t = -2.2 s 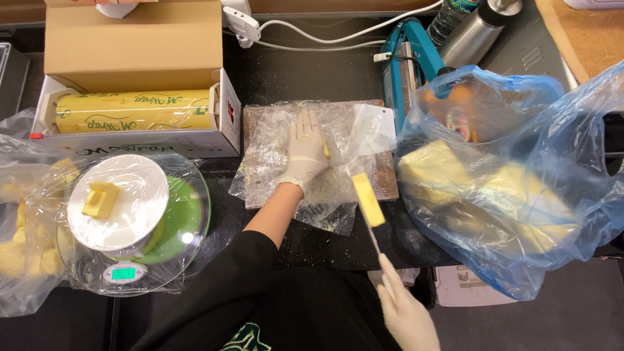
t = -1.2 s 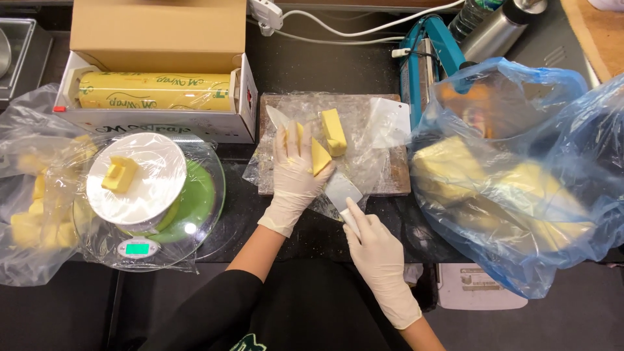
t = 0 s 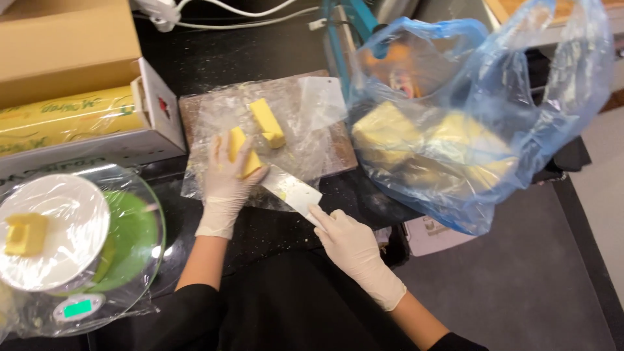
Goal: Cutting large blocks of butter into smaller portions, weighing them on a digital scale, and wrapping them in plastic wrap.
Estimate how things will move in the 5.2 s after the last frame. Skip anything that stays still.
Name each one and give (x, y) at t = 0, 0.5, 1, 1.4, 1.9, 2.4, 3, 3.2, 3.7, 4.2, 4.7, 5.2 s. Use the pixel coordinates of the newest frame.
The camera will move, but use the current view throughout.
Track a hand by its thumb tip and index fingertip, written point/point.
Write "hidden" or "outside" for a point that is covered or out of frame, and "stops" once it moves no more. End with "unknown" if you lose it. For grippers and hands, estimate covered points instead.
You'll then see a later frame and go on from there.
white-handled kitchen knife: (293, 192) (301, 194) (347, 189) (295, 194) (307, 200) (324, 198) (251, 172) (248, 166) (248, 161) stops
butter slab: (243, 153) (235, 136) (216, 135) (223, 129) (202, 127) (224, 146) (237, 155) (234, 153) (234, 155) (234, 155) (234, 155) (242, 157)
left hand: (268, 169)/(251, 137) (255, 157)/(247, 126) (241, 148)/(202, 122) (234, 143)/(202, 118) (215, 131)/(188, 120) (231, 156)/(216, 123) (243, 175)/(220, 135) (240, 166)/(213, 129) (250, 101)/(236, 76) (242, 105)/(233, 78) (248, 163)/(218, 127) (256, 169)/(234, 140)
right hand: (318, 231)/(309, 206) (328, 235)/(320, 210) (375, 247)/(372, 216) (326, 251)/(323, 223) (336, 244)/(332, 220) (352, 249)/(348, 223) (281, 212)/(272, 186) (275, 206)/(264, 179) (271, 199)/(261, 172) (275, 197)/(267, 174) stops

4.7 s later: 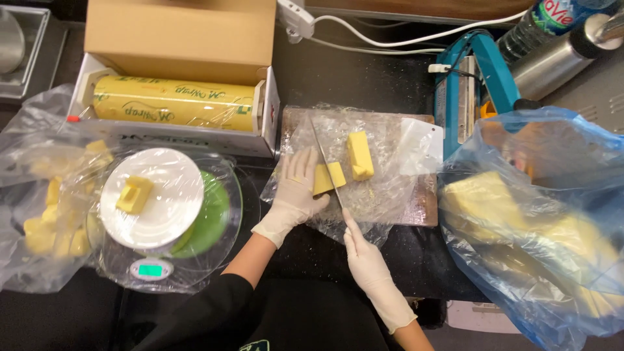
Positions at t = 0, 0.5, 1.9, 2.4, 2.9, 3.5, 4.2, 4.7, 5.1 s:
white-handled kitchen knife: (334, 187) (337, 193) (377, 225) (409, 169) (403, 176) stops
small butter slice: (336, 175) (336, 175) hidden (166, 222) (152, 232) (155, 200) (149, 198) (154, 198) (154, 198)
left hand: (330, 190)/(315, 148) (331, 194)/(322, 161) (379, 160)/(357, 144) (154, 210)/(181, 189) (166, 231)/(123, 215) (131, 238)/(69, 221) (34, 277)/outside outside (15, 281)/(3, 262)
right hand: (347, 235)/(345, 209) (354, 239)/(348, 212) (398, 271)/(384, 250) (409, 215)/(414, 192) (322, 223)/(323, 211) (136, 228)/(139, 169) (127, 228)/(127, 164) (132, 229)/(137, 167) (191, 274)/(214, 273)

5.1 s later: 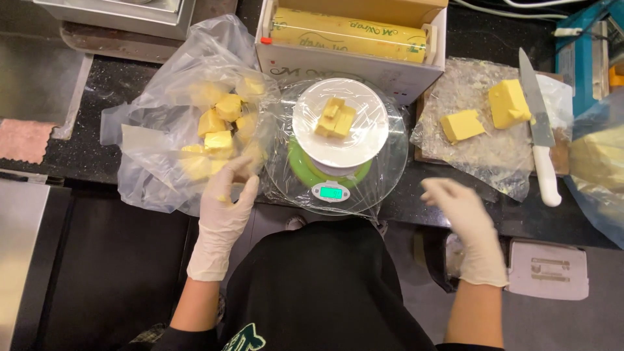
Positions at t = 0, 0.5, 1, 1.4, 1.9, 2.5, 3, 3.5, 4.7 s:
small butter scraps: (331, 110) (331, 110) (334, 108) (375, 82) (511, 145) (496, 147) stops
sheet of plastic wrap: (336, 144) (336, 144) (336, 144) (336, 144) (336, 144) (337, 146) (337, 131) (340, 115) (339, 110)
left hand: (257, 178)/(250, 159) (292, 170)/(292, 153) (295, 173)/(293, 158) (280, 176)/(279, 160) (272, 179)/(273, 167) (273, 189)/(290, 190) (266, 161)/(264, 168) (281, 36)/(290, 57) (309, 55)/(292, 79)
right hand: (427, 178)/(424, 186) (351, 145)/(377, 99) (327, 118)/(326, 94) (382, 74)/(373, 62) (504, 141)/(509, 134) (402, 203)/(382, 206) (416, 181)/(415, 202) (426, 86)/(404, 93) (405, 63)/(402, 65)

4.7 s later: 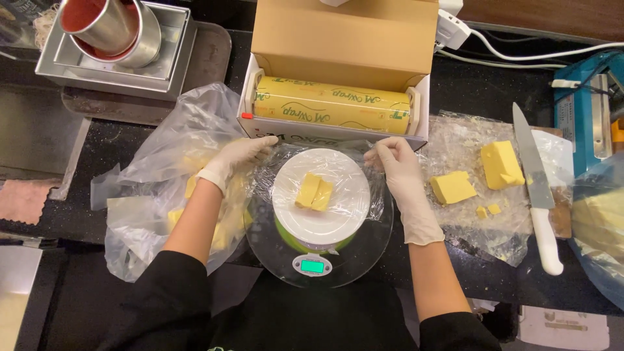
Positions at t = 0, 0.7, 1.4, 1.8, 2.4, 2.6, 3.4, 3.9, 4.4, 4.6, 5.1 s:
left hand: (283, 137)/(270, 153) (286, 150)/(283, 138) (279, 132)/(271, 123) (302, 151)/(296, 153) (300, 143)/(301, 139) (300, 142)/(302, 141) (292, 137)/(295, 136) (293, 138)/(297, 138) (296, 138)/(300, 139) stops
right hand: (379, 145)/(377, 146) (344, 162)/(346, 140) (370, 146)/(376, 129) (350, 152)/(355, 136) (350, 144)/(354, 136) (336, 145)/(345, 144) (352, 131)/(350, 134) (334, 152)/(338, 139) (328, 154)/(345, 140) (324, 160)/(338, 156) (328, 158)/(325, 151)

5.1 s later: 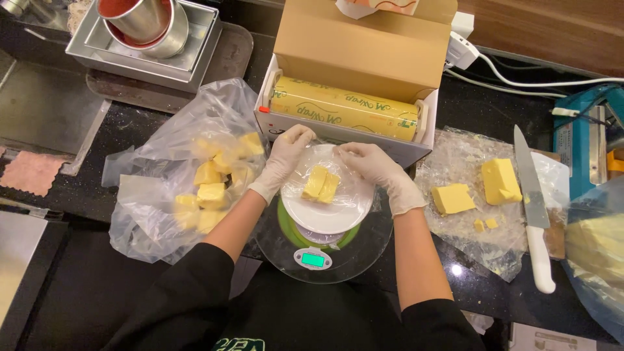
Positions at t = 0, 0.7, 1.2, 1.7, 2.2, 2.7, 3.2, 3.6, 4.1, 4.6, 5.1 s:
butter portion: (319, 184) (319, 184) (325, 186) (321, 185) (322, 187) (320, 184) (318, 208) (318, 211) (324, 215) stops
sheet of plastic wrap: (322, 179) (323, 180) (325, 181) (322, 182) (323, 187) (321, 184) (319, 207) (319, 209) (329, 214) stops
small white plate: (328, 189) (328, 189) (328, 189) (328, 189) (328, 189) (326, 188) (324, 210) stops
left hand: (311, 136)/(315, 136) (310, 132)/(314, 138) (314, 126)/(318, 136) (295, 138)/(301, 147) (287, 191)/(285, 191) (278, 192)/(272, 181) (277, 217)/(272, 202) (301, 233)/(298, 186) (318, 228)/(329, 195) (320, 226)/(330, 199) (321, 231)/(331, 201)
right hand: (339, 152)/(335, 147) (338, 155)/(333, 153) (335, 161)/(336, 137) (343, 179)/(341, 150) (357, 202)/(349, 200) (374, 172)/(367, 162) (373, 202)/(368, 185) (341, 223)/(358, 194) (334, 230)/(356, 217) (338, 231)/(351, 225) (339, 225)/(351, 222)

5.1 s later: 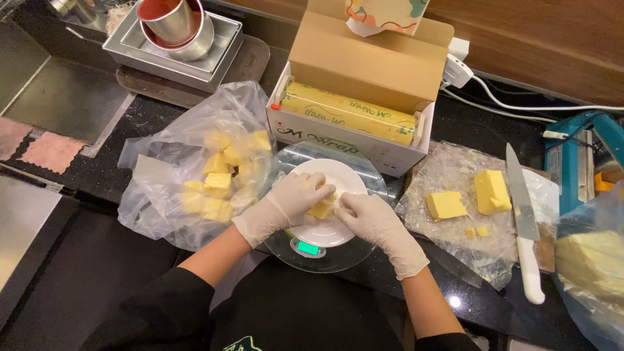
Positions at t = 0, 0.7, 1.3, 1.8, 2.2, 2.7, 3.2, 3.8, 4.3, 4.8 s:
butter portion: (322, 205) (319, 201) (268, 168) (243, 170) (235, 189) (274, 192) (272, 201) (216, 201) (182, 172) (226, 163)
sheet of plastic wrap: (326, 205) (322, 201) (268, 171) (241, 173) (230, 194) (268, 200) (268, 207) (216, 204) (182, 172) (226, 163)
left hand: (318, 221)/(330, 192) (313, 220)/(330, 188) (284, 184)/(266, 151) (263, 188)/(245, 170) (253, 217)/(228, 174) (260, 201)/(273, 188) (275, 226)/(277, 212) (213, 210)/(230, 204) (183, 170)/(187, 161) (229, 169)/(215, 154)
right hand: (335, 212)/(347, 212) (337, 204)/(352, 217) (265, 188)/(276, 176) (234, 194)/(226, 167) (227, 201)/(223, 162) (285, 185)/(275, 160) (258, 208)/(265, 168) (217, 207)/(199, 187) (222, 243)/(218, 199) (428, 273)/(437, 249)

